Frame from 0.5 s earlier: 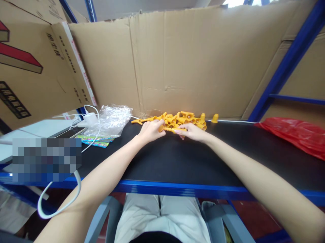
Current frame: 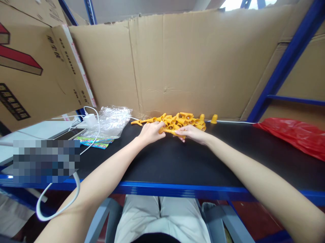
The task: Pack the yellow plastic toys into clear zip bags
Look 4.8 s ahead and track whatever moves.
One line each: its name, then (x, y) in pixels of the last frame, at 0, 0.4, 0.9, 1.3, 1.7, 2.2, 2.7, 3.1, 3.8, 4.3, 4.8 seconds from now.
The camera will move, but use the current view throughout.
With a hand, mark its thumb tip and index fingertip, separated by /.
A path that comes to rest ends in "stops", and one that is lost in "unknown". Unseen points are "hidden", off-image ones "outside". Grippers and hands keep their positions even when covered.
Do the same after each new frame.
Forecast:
yellow corkscrew with sleeve: (172, 132) (171, 132) (170, 123) (197, 107) (191, 117) stops
left hand: (162, 133)/(164, 127) (163, 133)/(164, 127) (161, 128)/(161, 115) (145, 126)/(140, 116) (144, 129)/(142, 123) (145, 130)/(145, 127) (141, 129)/(141, 125) (143, 130)/(144, 127) stops
right hand: (176, 132)/(179, 139) (175, 132)/(175, 137) (181, 122)/(178, 124) (198, 111)/(201, 107) (195, 121)/(193, 114) (194, 122)/(195, 111) (194, 123)/(199, 110) (194, 123)/(199, 109) (211, 121)/(214, 113) (210, 123)/(211, 118) (207, 121)/(211, 118)

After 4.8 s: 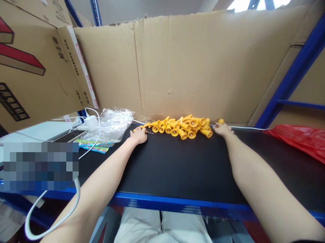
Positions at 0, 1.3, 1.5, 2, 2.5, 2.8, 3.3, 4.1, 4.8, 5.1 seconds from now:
yellow T-handle corkscrew: (140, 128) (136, 131) (135, 132) (135, 134) (155, 140) (160, 142) (162, 140) (162, 138) stops
yellow plastic corkscrew sleeve: (220, 122) (225, 127) (225, 121) (198, 114) (176, 142) (175, 142) (177, 139) (176, 137) stops
left hand: (145, 134)/(146, 130) (144, 135)/(144, 131) (144, 136)/(141, 130) (144, 139)/(141, 133) (152, 138)/(153, 137) (158, 141)/(159, 139) (161, 140)/(161, 137) (160, 138)/(160, 134) stops
right hand: (212, 126)/(216, 123) (219, 132)/(221, 130) (221, 125)/(222, 123) (197, 121)/(197, 112) (180, 144)/(176, 142) (177, 144)/(173, 142) (177, 142)/(173, 136) (177, 139)/(171, 133) (180, 136)/(177, 130) (179, 129)/(178, 132)

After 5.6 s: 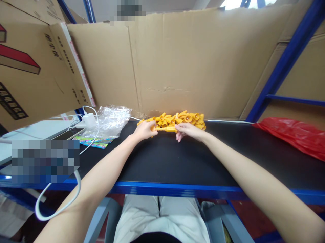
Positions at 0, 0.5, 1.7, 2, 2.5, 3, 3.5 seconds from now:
right hand: (174, 126)/(177, 132) (172, 130)/(173, 128) (173, 132)/(173, 126) (173, 132)/(174, 126) (174, 131)/(175, 126) (173, 131)/(174, 128) (173, 130)/(175, 131)

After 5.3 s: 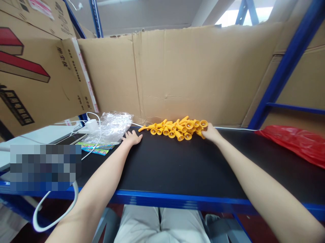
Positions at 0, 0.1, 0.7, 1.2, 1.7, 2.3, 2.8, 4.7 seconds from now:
yellow T-handle corkscrew: hidden hidden hidden (128, 126) (133, 129) (134, 136) (139, 136) (141, 136)

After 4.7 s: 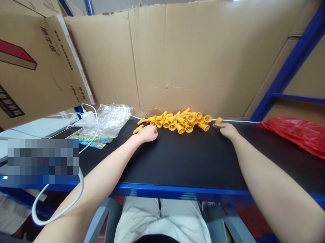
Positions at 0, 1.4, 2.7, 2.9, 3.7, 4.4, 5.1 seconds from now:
yellow T-handle corkscrew: (140, 129) (155, 134) (155, 134) (155, 134) (156, 132) (157, 130) (156, 129)
yellow plastic corkscrew sleeve: hidden (214, 121) (176, 131) (174, 133) (171, 133) (172, 130) (171, 129)
left hand: (156, 134)/(155, 136) (153, 137)/(152, 134) (154, 137)/(151, 135) (154, 137)/(151, 134) (156, 136)/(156, 132) (157, 134)/(157, 131) (156, 133)/(156, 128)

